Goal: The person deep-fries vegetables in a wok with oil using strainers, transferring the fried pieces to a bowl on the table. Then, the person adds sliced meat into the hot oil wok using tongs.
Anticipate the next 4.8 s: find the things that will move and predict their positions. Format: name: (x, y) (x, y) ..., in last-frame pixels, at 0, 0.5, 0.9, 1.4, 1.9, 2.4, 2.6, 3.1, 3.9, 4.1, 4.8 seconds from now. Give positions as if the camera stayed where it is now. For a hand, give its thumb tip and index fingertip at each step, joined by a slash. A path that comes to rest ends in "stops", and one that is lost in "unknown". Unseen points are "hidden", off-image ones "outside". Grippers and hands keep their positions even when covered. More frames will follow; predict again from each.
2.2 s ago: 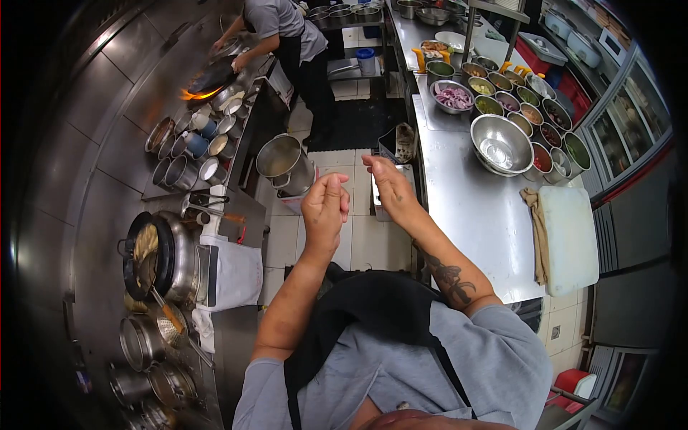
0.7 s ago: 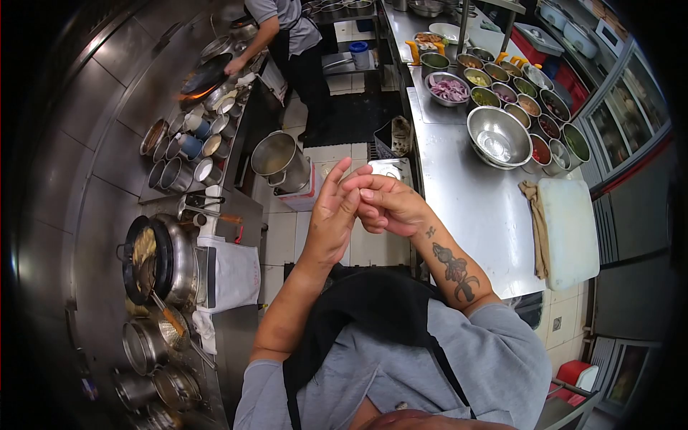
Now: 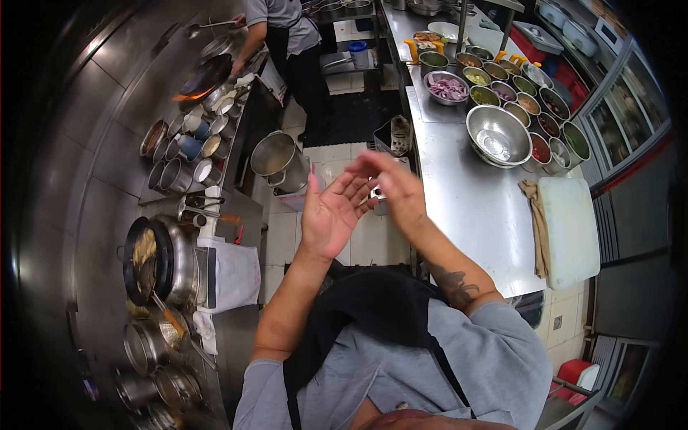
left hand: (318, 175)/(362, 166) (264, 185)/(331, 151) (283, 164)/(348, 147) (367, 183)/(392, 187) (372, 187)/(389, 192) (374, 189)/(393, 195) (371, 190)/(389, 197) (363, 191)/(377, 173) (361, 188)/(371, 175) (361, 189)/(364, 176) (361, 213)/(363, 207)
right hand: (380, 183)/(359, 162) (405, 136)/(359, 146) (396, 162)/(358, 230) (382, 179)/(375, 268) (384, 179)/(377, 268) (382, 183)/(379, 269) (379, 188)/(375, 270) (372, 177)/(351, 209) (370, 179)/(357, 215) (374, 181)/(357, 209) (371, 197)/(347, 206)

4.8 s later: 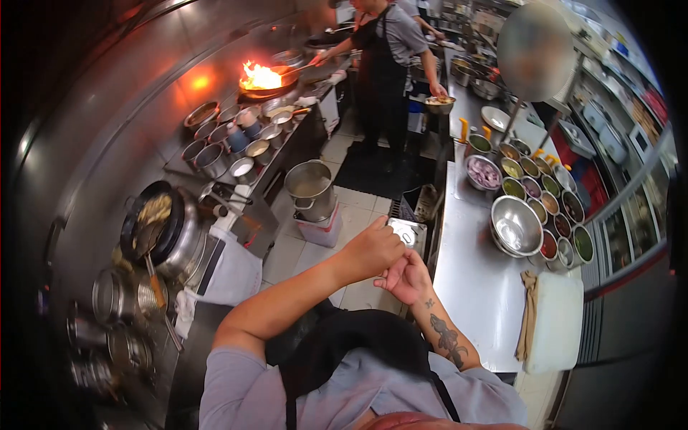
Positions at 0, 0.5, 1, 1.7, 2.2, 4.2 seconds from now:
mesh strainer with metal handle: (129, 349) (129, 349) (129, 349) (129, 349) (129, 349) (81, 256)
left hand: (392, 258)/(396, 254) (390, 253)/(393, 248) (379, 258)/(386, 248) (386, 253)/(388, 252) (347, 260)/(354, 262) (275, 422)/(278, 423)
right hand: (403, 248)/(382, 249) (398, 247)/(375, 252) (396, 248)/(372, 254) (398, 253)/(370, 263) (383, 251)/(376, 253) (102, 276)/(103, 276)

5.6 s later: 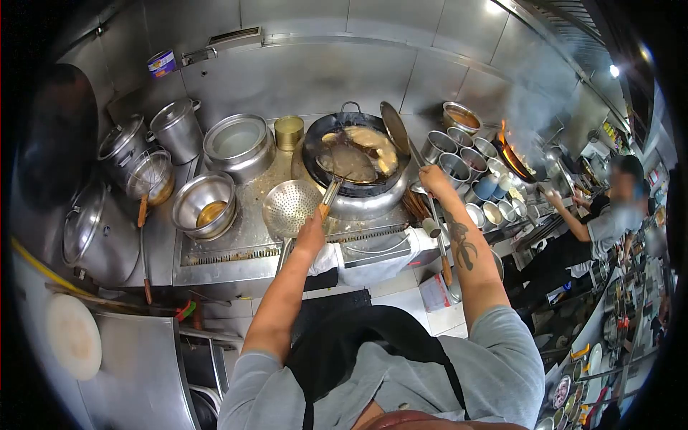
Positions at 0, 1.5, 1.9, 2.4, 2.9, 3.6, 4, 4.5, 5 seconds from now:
mesh strainer with metal handle: (394, 128) (392, 155) (404, 148) (393, 134) (388, 134) (372, 136) (389, 139) (395, 114) (399, 98)
perforated steel skimmer: (292, 209) (292, 209) (292, 209) (292, 209) (292, 209) (294, 210) (276, 171) (340, 134) (356, 135)
batch of fried vegetable sticks: (371, 142) (371, 142) (371, 142) (344, 140) (353, 137) (361, 132) (368, 139) (355, 122) (353, 140)
left hand: (319, 230)/(317, 210) (303, 200)/(302, 189) (309, 198)/(310, 184) (318, 215)/(320, 197) (339, 238)/(336, 223) (292, 267)/(291, 267) (279, 236)/(277, 234) (356, 173)/(355, 175) (368, 169)/(366, 171)
right hand: (419, 172)/(418, 178) (426, 179)/(424, 181) (426, 180)/(423, 182) (404, 174)/(400, 176) (407, 169)/(403, 168) (421, 178)/(414, 176) (425, 188)/(417, 186) (425, 180)/(418, 178) (421, 173)/(415, 171)

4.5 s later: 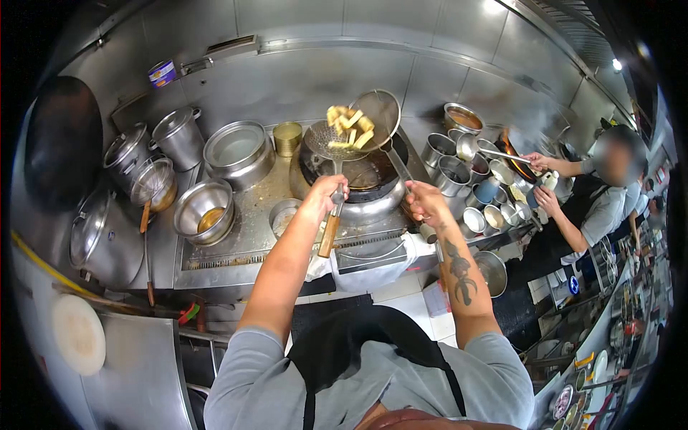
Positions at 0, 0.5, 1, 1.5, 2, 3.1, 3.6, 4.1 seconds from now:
mesh strainer with metal handle: (373, 119) (376, 104) (372, 120) (352, 130) (326, 131) (297, 135) (294, 137) (278, 137)
perforated steel skimmer: (334, 140) (350, 140) (292, 145) (258, 183) (267, 179) (268, 178) (271, 175) (265, 176)
batch of fried vegetable sticks: (349, 127) (351, 144) (291, 150) (253, 185) (255, 182) stops
left hand: (345, 179)/(344, 181) (357, 176)/(355, 177) (302, 187)/(300, 189) (270, 224)/(270, 226) (272, 223)/(270, 222) (278, 222)/(277, 222) stops
right hand: (414, 185)/(408, 184) (410, 178)/(405, 176) (391, 160)/(387, 161) (359, 160)/(356, 161) (338, 159)/(335, 158) (324, 174)/(323, 178) (326, 192)/(324, 188) (330, 205)/(328, 200)

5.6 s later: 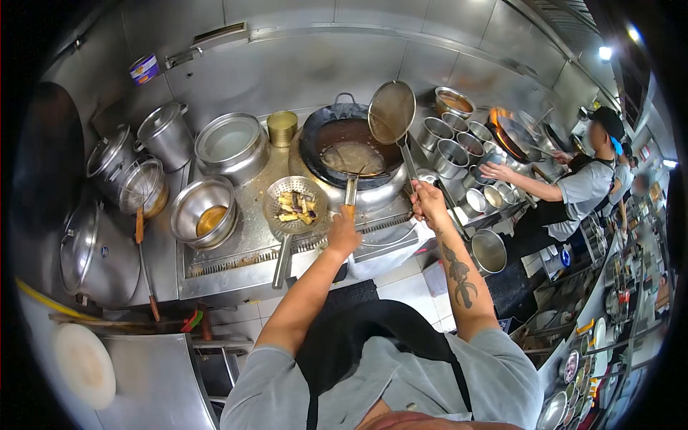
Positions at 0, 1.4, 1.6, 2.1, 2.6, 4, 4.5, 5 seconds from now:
mesh strainer with wooden handle: (353, 159) (296, 131) (246, 149) (204, 210) stops
mesh strainer with metal handle: (391, 112) (390, 125) (405, 122) (382, 147) (356, 130) (354, 114) (309, 130) (195, 203)
batch of pale meat slices: hidden (354, 156) (354, 156) (350, 151) (337, 149) (344, 149) (357, 142) (357, 142)
left hand: (354, 227)/(342, 208) (299, 182)/(304, 181) (255, 212)/(261, 209) (214, 266)/(219, 261) (213, 290)/(232, 285) (272, 352)/(274, 355) (265, 352)/(269, 354) (217, 285)/(223, 279)
right hand: (419, 186)/(413, 184) (431, 183)/(424, 181) (436, 179)/(431, 177) (414, 184)/(412, 186) (401, 182)/(395, 182) (394, 179)/(390, 176) (354, 185)/(347, 185) (243, 252)/(239, 255)

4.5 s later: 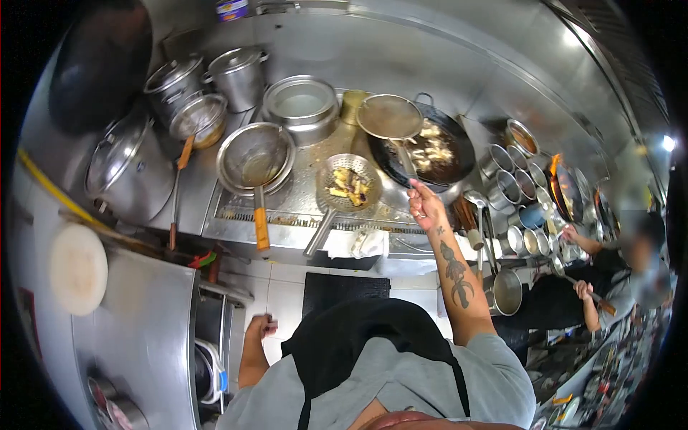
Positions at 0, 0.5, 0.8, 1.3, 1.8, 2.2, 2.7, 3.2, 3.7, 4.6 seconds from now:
mesh strainer with metal handle: (389, 117) (252, 148) (249, 143) (259, 154) (259, 154) (259, 154) (259, 154) (259, 154) (259, 154) hidden
perforated steel skimmer: (348, 183) (348, 183) (348, 183) (348, 183) (348, 183) (348, 183) (350, 183) (346, 179) (342, 176) (529, 393)
batch of fried vegetable sticks: (348, 185) (348, 185) (348, 185) (348, 185) (348, 185) (348, 185) (350, 186) (348, 183) (344, 181) (525, 397)
left hand: (268, 314)/(272, 316) (250, 235)/(257, 230) (243, 233)/(251, 230) (295, 273)/(299, 273) (304, 253)/(308, 250) (290, 262)/(292, 260) (328, 247)/(324, 233) (352, 238)/(350, 239) (349, 232)/(347, 235) outside/(500, 429)
right hand: (419, 184)/(412, 182) (288, 211)/(282, 213) (269, 220)/(268, 225) (278, 239)/(283, 233) (368, 277)/(366, 273) (401, 308)/(400, 304) (405, 351)/(407, 345) (423, 378)/(422, 374) (430, 371)/(430, 366) outside

